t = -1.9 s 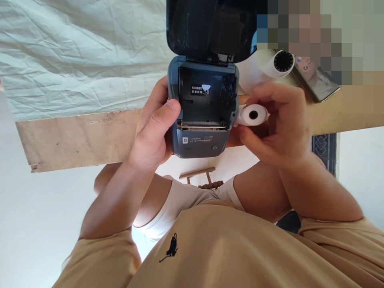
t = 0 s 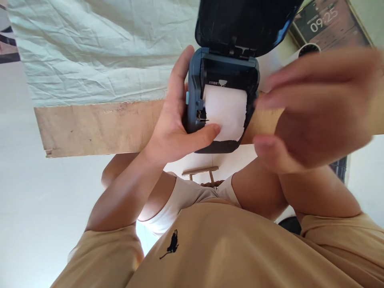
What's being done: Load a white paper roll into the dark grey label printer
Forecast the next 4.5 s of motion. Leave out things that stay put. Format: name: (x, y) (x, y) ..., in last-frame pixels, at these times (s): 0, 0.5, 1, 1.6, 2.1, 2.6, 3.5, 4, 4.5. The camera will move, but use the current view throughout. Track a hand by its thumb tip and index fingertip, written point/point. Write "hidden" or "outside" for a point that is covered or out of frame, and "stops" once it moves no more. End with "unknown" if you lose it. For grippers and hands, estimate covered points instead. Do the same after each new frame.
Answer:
dark grey label printer: (222, 100) (227, 99) (221, 98) (227, 97) (229, 104) (225, 103) (224, 91) (213, 96) (211, 84)
left hand: (219, 123)/(193, 49) (217, 124)/(208, 49) (237, 109)/(216, 80) (219, 108)/(218, 75) (243, 118)/(227, 85) (203, 70)/(229, 66) (232, 94)/(217, 71) (165, 65)/(198, 82) (151, 49)/(185, 73)

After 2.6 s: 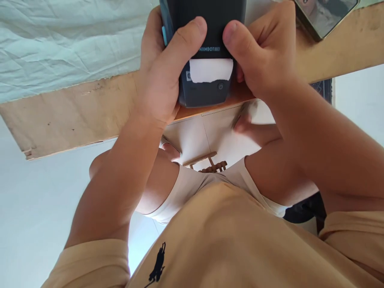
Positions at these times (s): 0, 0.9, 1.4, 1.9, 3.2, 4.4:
dark grey label printer: (204, 44) (201, 29) (191, 44) (185, 23) (182, 45) (180, 40)
left hand: outside (207, 13)/(188, 9) (131, 12)/(173, 36) outside/(154, 18) outside/(168, 18) outside/(170, 12)
right hand: (208, 27)/(245, 79) (201, 38)/(255, 72) (203, 21)/(242, 76) (197, 58)/(242, 64) unknown

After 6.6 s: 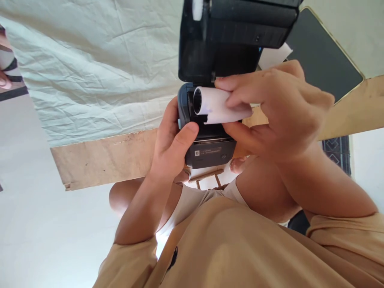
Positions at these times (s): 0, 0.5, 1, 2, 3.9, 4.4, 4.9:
dark grey label printer: (209, 128) (205, 124) (216, 120) (213, 112) (210, 116) (206, 114) (205, 114)
white paper roll with wide black core: (221, 105) (210, 122) hidden hidden hidden (256, 86) (247, 93)
left hand: (214, 73)/(207, 50) (212, 137)/(191, 80) (209, 148)/(185, 82) (196, 84)/(200, 70) (202, 91)/(207, 97) (186, 103)/(199, 108) (169, 100)/(198, 108)
right hand: (235, 108)/(218, 111) (233, 132)/(220, 130) unknown

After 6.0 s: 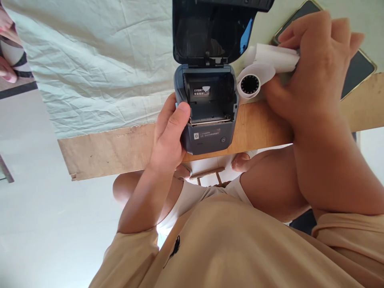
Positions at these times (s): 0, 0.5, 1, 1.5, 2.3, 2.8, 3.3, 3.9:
dark grey label printer: (206, 107) (206, 107) (206, 107) (206, 107) (206, 107) (207, 107) (208, 113) (208, 115)
white paper roll with narrow core: (273, 58) (269, 81) (270, 82) (306, 63) (275, 71) (274, 71) (231, 91) (209, 96)
left hand: (162, 90)/(200, 106) (188, 97)/(200, 105) (194, 95)/(201, 99) (191, 95)/(200, 104) (188, 96)/(200, 104) (191, 96)/(199, 107) (199, 108)/(202, 100) (203, 111)/(204, 102)
right hand: (270, 82)/(274, 47) (284, 80)/(270, 74) (261, 99)/(266, 63) (277, 77)/(285, 62) (262, 94)/(259, 54) (264, 92)/(259, 55) (230, 93)/(225, 79) (228, 97)/(217, 93)

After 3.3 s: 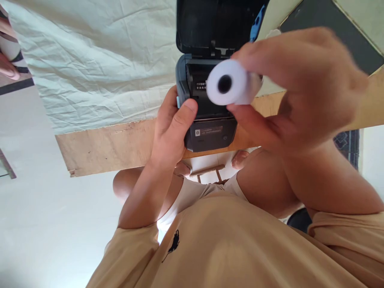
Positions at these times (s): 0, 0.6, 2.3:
white paper roll with narrow core: (233, 82) (213, 88) hidden
left hand: (199, 100)/(203, 93) (203, 103)/(204, 95) (208, 138)/(187, 73)
right hand: (232, 86)/(227, 71) (229, 91)/(219, 86) unknown

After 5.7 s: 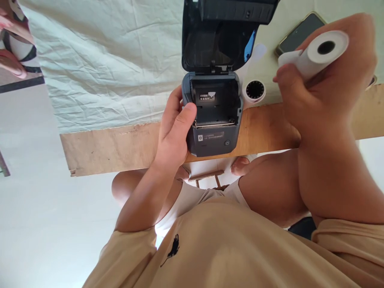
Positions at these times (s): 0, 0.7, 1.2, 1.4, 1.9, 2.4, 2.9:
white paper roll with narrow core: (317, 56) (292, 56) stops
white paper roll with wide black core: (254, 93) (254, 93) (255, 96) (256, 95) (255, 95) (261, 89) (229, 102)
left hand: (177, 108)/(196, 95) (182, 105)/(199, 94) (180, 106)/(198, 96) (184, 106)/(199, 95) (204, 82)/(208, 77) (197, 101)/(201, 95) (199, 101)/(205, 97)
right hand: (276, 78)/(287, 61) (263, 108)/(262, 76) (243, 110)/(243, 92) (247, 114)/(240, 85) (242, 111)/(239, 81) (251, 110)/(260, 54) (225, 108)/(212, 70)

